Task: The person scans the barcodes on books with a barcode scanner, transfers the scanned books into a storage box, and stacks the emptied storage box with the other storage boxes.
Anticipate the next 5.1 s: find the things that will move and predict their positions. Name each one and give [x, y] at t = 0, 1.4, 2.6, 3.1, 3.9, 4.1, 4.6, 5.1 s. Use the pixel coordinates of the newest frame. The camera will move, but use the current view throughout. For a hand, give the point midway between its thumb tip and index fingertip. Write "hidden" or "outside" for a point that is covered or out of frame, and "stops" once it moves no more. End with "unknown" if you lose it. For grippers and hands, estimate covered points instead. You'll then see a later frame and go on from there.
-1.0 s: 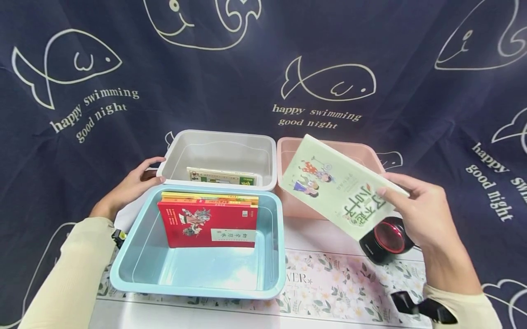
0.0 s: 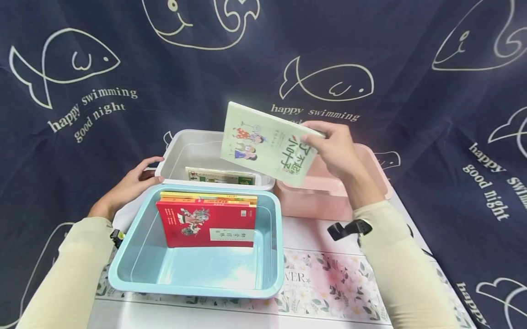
pale green book: [270, 144] [226, 155] [209, 174] [207, 178] [212, 177] stops
right hand: [305, 132] [251, 141] [233, 175] [234, 182] [236, 177] [236, 175] [238, 167] [248, 179]

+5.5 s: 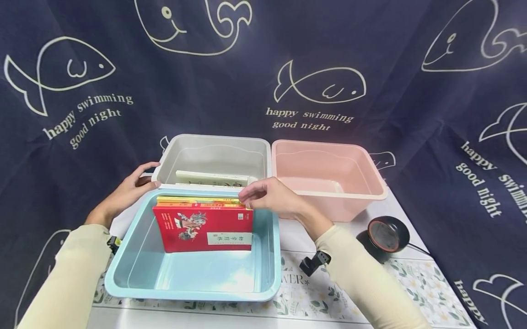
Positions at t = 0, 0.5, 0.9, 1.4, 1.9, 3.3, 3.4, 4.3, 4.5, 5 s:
red book: [204, 229] [204, 229] [204, 229] [204, 231] [204, 232] [209, 221] [210, 217] [246, 174] [267, 177] [314, 195]
right hand: [247, 203] [247, 209] [242, 212] [232, 217] [228, 221] [232, 203] [235, 199] [285, 160] [305, 164] [354, 189]

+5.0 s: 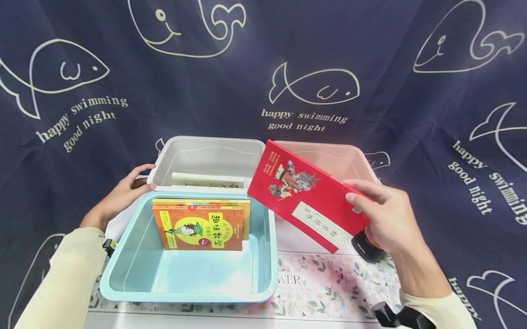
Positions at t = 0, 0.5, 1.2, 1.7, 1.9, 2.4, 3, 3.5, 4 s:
red book: [310, 196] [347, 221] [368, 270] [374, 278] [374, 274] [368, 237] [346, 190] [314, 164] [271, 144]
right hand: [348, 188] [389, 220] [406, 272] [412, 287] [413, 279] [414, 236] [394, 185] [355, 151] [307, 129]

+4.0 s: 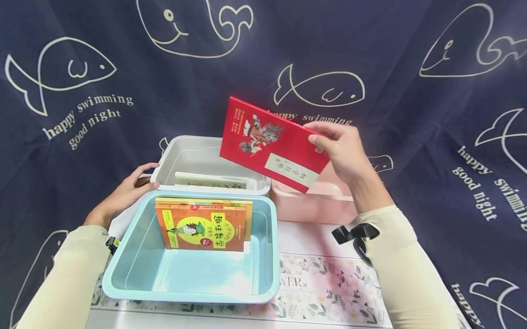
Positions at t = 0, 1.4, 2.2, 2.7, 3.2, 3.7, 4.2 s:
red book: [275, 145] [230, 144] [215, 173] [208, 181] [211, 182] [211, 181] [216, 183]
right hand: [312, 131] [256, 131] [237, 165] [231, 181] [235, 186] [236, 186] [234, 176]

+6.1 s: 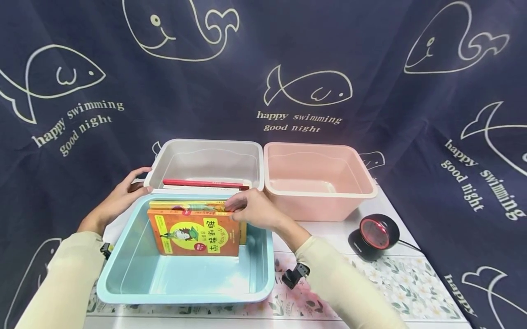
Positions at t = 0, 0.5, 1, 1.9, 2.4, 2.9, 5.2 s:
orange book: [195, 233] [195, 236] [195, 234] [205, 213] [230, 182] [281, 172] hidden
right hand: [231, 214] [222, 220] [219, 222] [234, 200] [263, 172] [317, 166] unknown

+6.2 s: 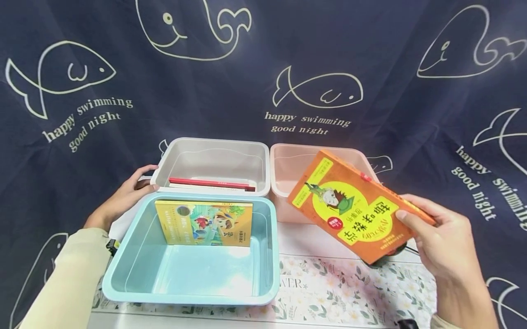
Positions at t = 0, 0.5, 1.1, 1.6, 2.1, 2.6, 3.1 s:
orange book: [359, 207] [322, 174] [269, 147] [234, 145] [222, 154] [218, 167] [215, 172]
right hand: [400, 205] [362, 163] [304, 134] [265, 130] [249, 138] [243, 154] [238, 164]

